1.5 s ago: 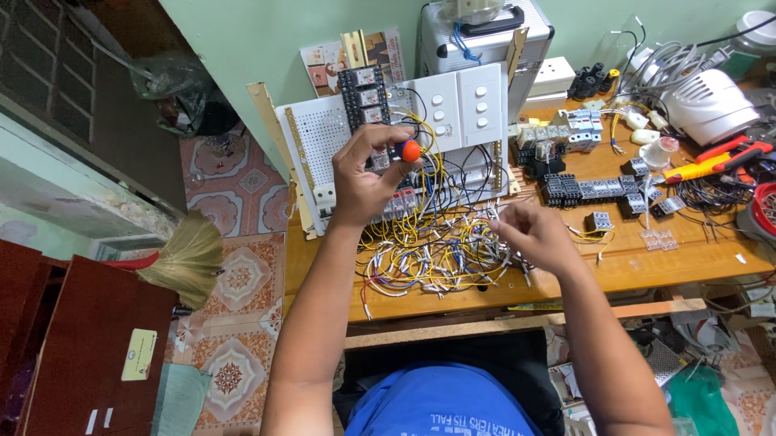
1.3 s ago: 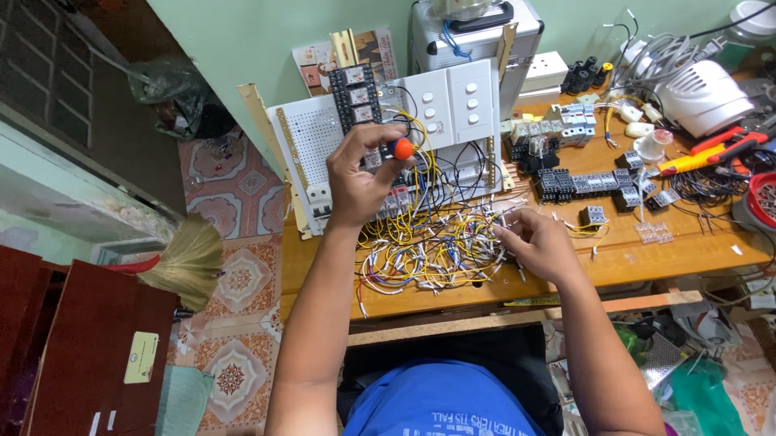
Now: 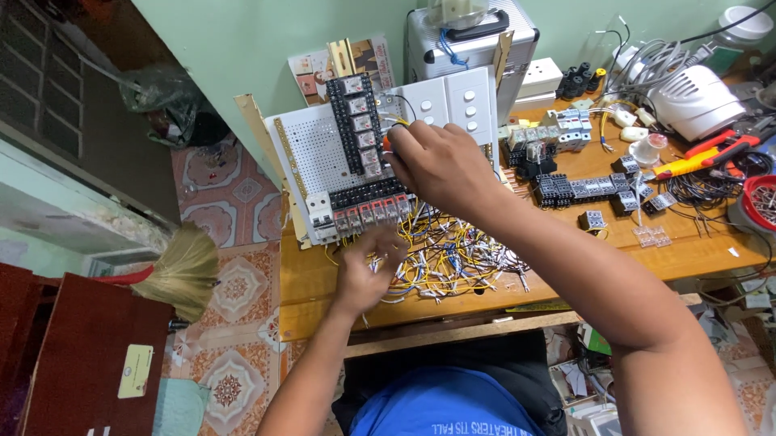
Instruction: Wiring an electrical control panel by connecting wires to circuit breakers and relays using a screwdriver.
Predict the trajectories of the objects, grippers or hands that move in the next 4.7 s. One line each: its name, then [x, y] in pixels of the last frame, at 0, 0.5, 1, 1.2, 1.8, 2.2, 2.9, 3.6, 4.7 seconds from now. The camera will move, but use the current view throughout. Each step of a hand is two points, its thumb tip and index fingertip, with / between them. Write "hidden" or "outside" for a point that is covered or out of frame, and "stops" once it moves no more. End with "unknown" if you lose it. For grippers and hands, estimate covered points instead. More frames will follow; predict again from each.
orange and blue screwdriver: [388, 143] [384, 144] [397, 130] [415, 116] [403, 124] [393, 132] [380, 145] stops
left hand: [406, 250]/[404, 240] [383, 280]/[382, 273] [384, 280]/[383, 276] [386, 283]/[384, 276] stops
right hand: [392, 155]/[394, 138] [387, 155]/[396, 143] [386, 134]/[399, 120] [394, 114]/[420, 103] [388, 123]/[412, 114] [388, 132]/[394, 120] [384, 143]/[389, 137] [390, 150]/[387, 127] [380, 142]/[379, 127]

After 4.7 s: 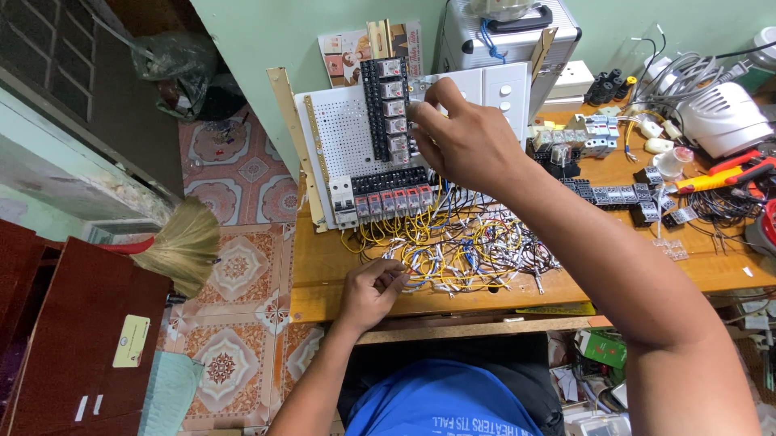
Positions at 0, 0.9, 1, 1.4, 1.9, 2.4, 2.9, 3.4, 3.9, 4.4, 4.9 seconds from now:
orange and blue screwdriver: [418, 126] [420, 126] [420, 126] [420, 126] [425, 128] [443, 139] [534, 243] [572, 315] [558, 323] [545, 328] [536, 321]
left hand: [406, 276]/[403, 269] [407, 277]/[403, 270] [407, 277]/[404, 271] [408, 277]/[404, 270] [407, 278]/[405, 271] [408, 276]/[404, 272] [408, 224]/[405, 220] [417, 105]/[418, 84] [428, 94]/[419, 96] [432, 94]/[414, 105] [416, 105]/[411, 113]
right hand: [416, 129]/[417, 114] [429, 134]/[415, 112] [433, 139]/[416, 113] [421, 124]/[419, 111] [417, 130]/[421, 112] [441, 131]/[431, 126] [559, 233]/[564, 227] [598, 315]/[604, 312] [583, 322]/[586, 319] [568, 325]/[572, 323] [561, 320]/[563, 316]

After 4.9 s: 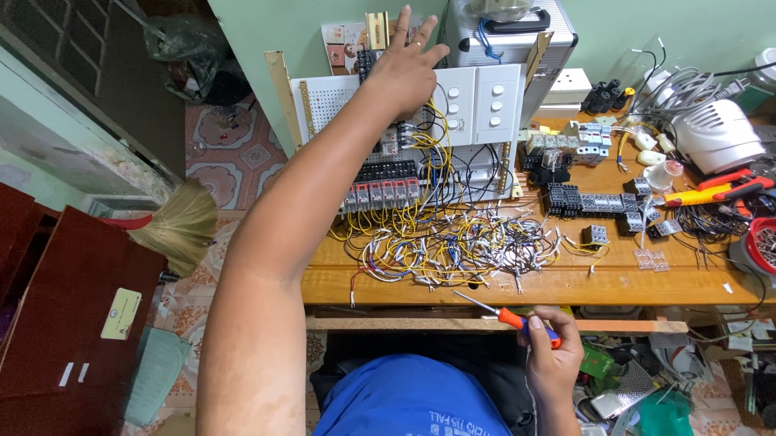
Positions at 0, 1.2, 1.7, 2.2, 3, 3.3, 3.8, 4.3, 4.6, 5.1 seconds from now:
orange and blue screwdriver: [510, 319] [427, 115] [428, 120] [432, 121] [438, 123] hidden hidden hidden hidden [417, 115]
short black wire: [443, 92] [443, 86] [446, 87] [443, 85] [429, 58] [438, 1] hidden hidden hidden hidden
left hand: [410, 98]/[405, 105] [428, 85]/[417, 98] [426, 86]/[421, 96] [423, 99]/[417, 101] [413, 77]/[419, 47] [389, 39]/[378, 36] [411, 264]/[408, 257] [418, 256]/[410, 253] stops
right hand: [535, 319]/[537, 316] [430, 125]/[431, 120] [428, 136]/[438, 134] [430, 138]/[424, 115] [435, 141]/[430, 125] [418, 138]/[421, 109] [424, 122]/[423, 104] [427, 129]/[411, 103] [421, 121]/[404, 81] [424, 124]/[408, 83]

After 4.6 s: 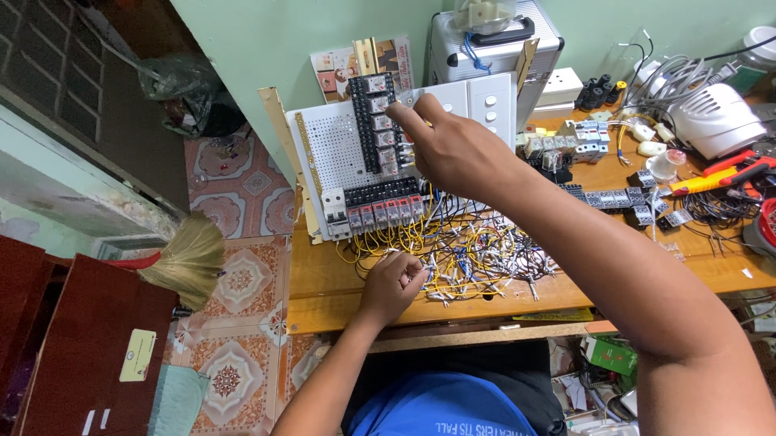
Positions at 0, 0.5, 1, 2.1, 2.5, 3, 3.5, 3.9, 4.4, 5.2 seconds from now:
right hand: [414, 140]/[393, 104] [417, 144]/[398, 106] [410, 140]/[397, 100] [419, 145]/[402, 124] [419, 146]/[408, 127] [410, 140]/[412, 129] [414, 141]/[411, 131] [410, 144]/[407, 131] [410, 139]/[410, 126] [410, 146]/[403, 130]

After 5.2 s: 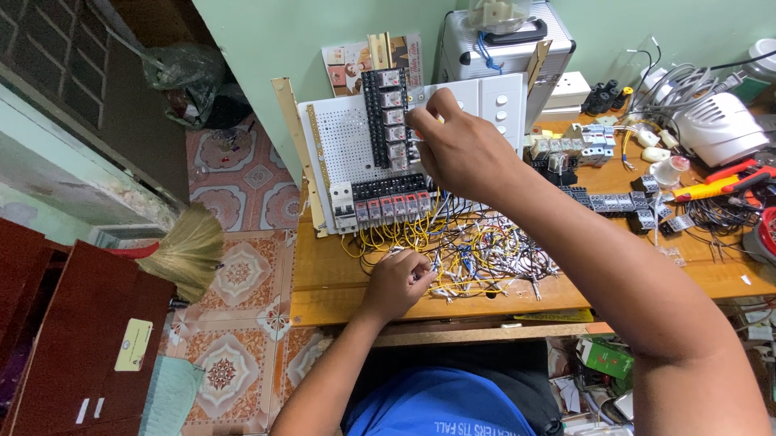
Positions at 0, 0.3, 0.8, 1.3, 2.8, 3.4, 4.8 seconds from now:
orange and blue screwdriver: [428, 127] [432, 126] [428, 128] [424, 131] hidden hidden [419, 143]
left hand: [434, 275]/[426, 271] [434, 276]/[427, 272] [433, 276]/[427, 272] [434, 276]/[426, 272] [430, 271]/[424, 264] [388, 194]/[389, 191] [427, 101]/[419, 114]
right hand: [424, 141]/[418, 125] [426, 144]/[420, 134] [426, 143]/[431, 140] [429, 139]/[434, 125] [406, 148]/[420, 130] [413, 145]/[417, 135] [429, 156]/[419, 151]

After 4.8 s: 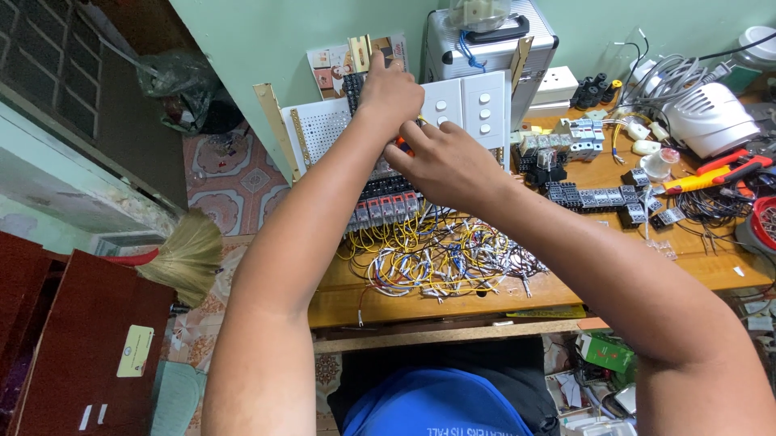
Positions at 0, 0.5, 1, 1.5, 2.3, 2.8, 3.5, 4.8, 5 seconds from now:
left hand: [414, 101]/[407, 114] [419, 102]/[408, 112] [414, 102]/[405, 120] [416, 103]/[406, 119] [410, 99]/[407, 115] [417, 147]/[420, 126] [410, 145]/[403, 116] [430, 153]/[425, 126] [436, 143]/[429, 122]
right hand: [413, 157]/[403, 152] [413, 161]/[403, 155] [419, 154]/[412, 154] [419, 160]/[417, 155] [409, 149]/[411, 133] [395, 141]/[420, 129] [396, 151]/[422, 134] [511, 241]/[509, 224] [523, 248]/[520, 242]

